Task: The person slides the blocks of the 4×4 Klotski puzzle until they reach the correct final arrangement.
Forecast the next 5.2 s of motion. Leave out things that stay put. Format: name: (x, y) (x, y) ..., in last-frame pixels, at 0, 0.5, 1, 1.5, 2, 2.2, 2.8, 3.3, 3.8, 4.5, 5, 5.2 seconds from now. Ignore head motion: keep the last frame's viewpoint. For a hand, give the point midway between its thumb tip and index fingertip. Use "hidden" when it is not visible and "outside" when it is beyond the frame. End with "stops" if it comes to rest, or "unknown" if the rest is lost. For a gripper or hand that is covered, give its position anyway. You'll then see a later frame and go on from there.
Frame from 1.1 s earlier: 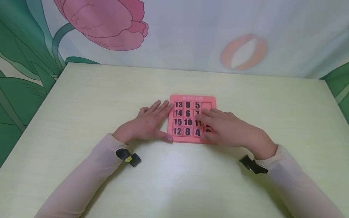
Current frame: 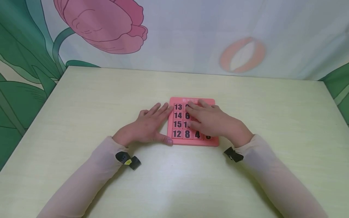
pink tile number 9: (188, 107) (197, 108) hidden hidden hidden hidden hidden (196, 106) stops
pink tile number 13: (178, 107) (178, 107) (178, 107) (187, 108) stops
pink tile number 14: (178, 116) (178, 116) (178, 116) (178, 116) (177, 115) (178, 115) (178, 115) (177, 115) (177, 107) stops
pink tile number 15: (177, 124) (177, 124) (177, 124) (177, 124) (177, 124) (177, 124) (177, 124) (177, 124) (177, 124) (177, 115) stops
pink tile number 12: (177, 134) (177, 134) (177, 134) (177, 134) (177, 134) (177, 134) (177, 134) (177, 134) (177, 134) (177, 134) (177, 123) (177, 123)
right hand: (186, 116) (193, 116) (177, 113) (190, 113) (185, 117) (184, 118) (184, 118) (185, 122) (184, 118) (181, 127) (181, 132) (185, 130)

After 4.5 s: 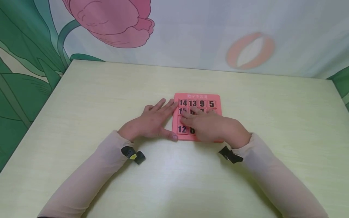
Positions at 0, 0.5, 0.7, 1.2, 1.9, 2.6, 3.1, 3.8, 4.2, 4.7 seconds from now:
pink tile number 1: (212, 112) (212, 112) (212, 112) (212, 112) (212, 112) (212, 112) (212, 112) (212, 112) (212, 112) (212, 119)
pink tile number 12: (182, 130) (182, 120) stops
pink tile number 8: (193, 130) (193, 130) (193, 130) (182, 129) stops
pink tile number 4: (203, 132) (203, 132) (203, 132) (203, 132) (203, 132) (193, 129) stops
pink tile number 3: hidden hidden hidden hidden hidden hidden (212, 130) (202, 130) stops
pink tile number 2: hidden hidden hidden (212, 121) (212, 121) (212, 121) (212, 121) (212, 121) (213, 129) hidden
right hand: (186, 124) (186, 129) (190, 127) (190, 135) (214, 134) (202, 137) (211, 136) (207, 132) (208, 138) (202, 131)

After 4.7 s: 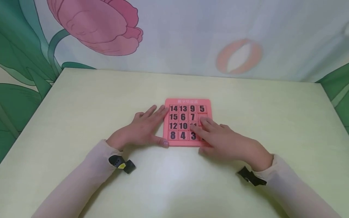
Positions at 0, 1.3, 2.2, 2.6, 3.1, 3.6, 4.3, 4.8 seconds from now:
pink tile number 9: (193, 109) (194, 110) (200, 109) stops
pink tile number 13: (183, 109) (183, 109) (183, 109) (192, 109) hidden hidden hidden (193, 109)
pink tile number 14: (173, 108) (173, 108) (173, 108) (173, 108) (174, 109) (184, 109) stops
pink tile number 15: (173, 117) (173, 117) (173, 117) (173, 117) (173, 117) (173, 117) (174, 109) (174, 109)
right hand: (193, 137) (189, 118) (182, 116) (188, 119) (172, 113) (184, 116) (177, 118) (178, 132)

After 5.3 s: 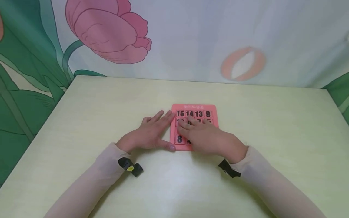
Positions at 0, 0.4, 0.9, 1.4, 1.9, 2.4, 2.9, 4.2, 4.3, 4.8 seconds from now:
pink tile number 9: (208, 114) (208, 114) (208, 114) (208, 114) (208, 114) (208, 114) (208, 114) (208, 114) (208, 114) (208, 123)
pink tile number 8: (179, 139) (179, 135) (179, 130) stops
pink tile number 4: (189, 140) (189, 140) (189, 140) (179, 139) stops
pink tile number 2: (210, 142) (210, 142) (210, 142) (210, 142) (210, 142) (210, 141) (199, 140) stops
right hand: (183, 134) (186, 141) (194, 140) (186, 146) (183, 153) (198, 146) (199, 145) (194, 130) (193, 128) (191, 132)

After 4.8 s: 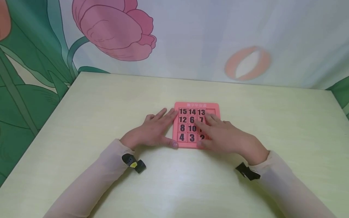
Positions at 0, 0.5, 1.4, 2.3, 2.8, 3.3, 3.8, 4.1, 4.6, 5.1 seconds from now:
pink tile number 13: (201, 113) (210, 113) stops
pink tile number 14: (192, 112) (192, 112) (201, 112) stops
pink tile number 12: (183, 119) (183, 119) (183, 119) (182, 120) (183, 112) stops
pink tile number 8: (183, 128) (183, 128) (183, 128) (183, 128) (183, 128) (183, 120) stops
pink tile number 4: (182, 137) (182, 137) (182, 137) (182, 137) (182, 137) (182, 137) (182, 137) (183, 128) stops
pink tile number 3: (192, 138) (192, 138) (192, 138) (192, 138) (192, 138) (192, 138) (192, 138) (191, 138) (191, 137) (182, 137)
right hand: (194, 130) (193, 125) (197, 120) (187, 123) (187, 122) (186, 125) (188, 141) (189, 135) (199, 143) (197, 144)

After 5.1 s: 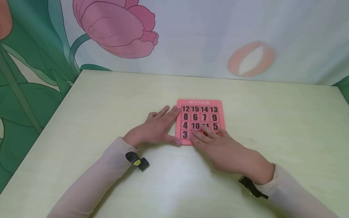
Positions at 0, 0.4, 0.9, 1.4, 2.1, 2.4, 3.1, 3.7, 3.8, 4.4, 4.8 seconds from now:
pink tile number 1: (216, 136) (216, 136) (215, 136) (206, 136) stops
pink tile number 5: (215, 127) (215, 127) (215, 127) (215, 126) (216, 137) stops
pink tile number 9: (214, 118) (214, 118) (214, 118) (214, 118) (214, 118) (215, 126) hidden hidden hidden hidden hidden
pink tile number 13: (214, 110) (214, 110) (214, 110) (214, 110) (214, 110) (214, 110) (214, 117) hidden hidden hidden hidden
pink tile number 14: (204, 110) (204, 110) (204, 110) (204, 110) (204, 110) (204, 110) (204, 110) (212, 110) (214, 109) (214, 109) hidden
pink tile number 15: (195, 109) (195, 109) (195, 109) (195, 109) (195, 109) (195, 109) (195, 109) (195, 109) (195, 109) (202, 109) (204, 109)
pink tile number 12: (186, 109) (186, 109) (186, 109) (186, 109) (186, 109) (186, 109) (186, 109) (186, 109) (186, 109) (185, 108) (194, 109)
pink tile number 2: (206, 136) (202, 136) (195, 135) stops
right hand: (199, 142) (203, 143) (200, 148) (202, 139) (202, 130) (202, 136) (196, 125) (199, 118) (194, 119) (187, 116) (191, 117)

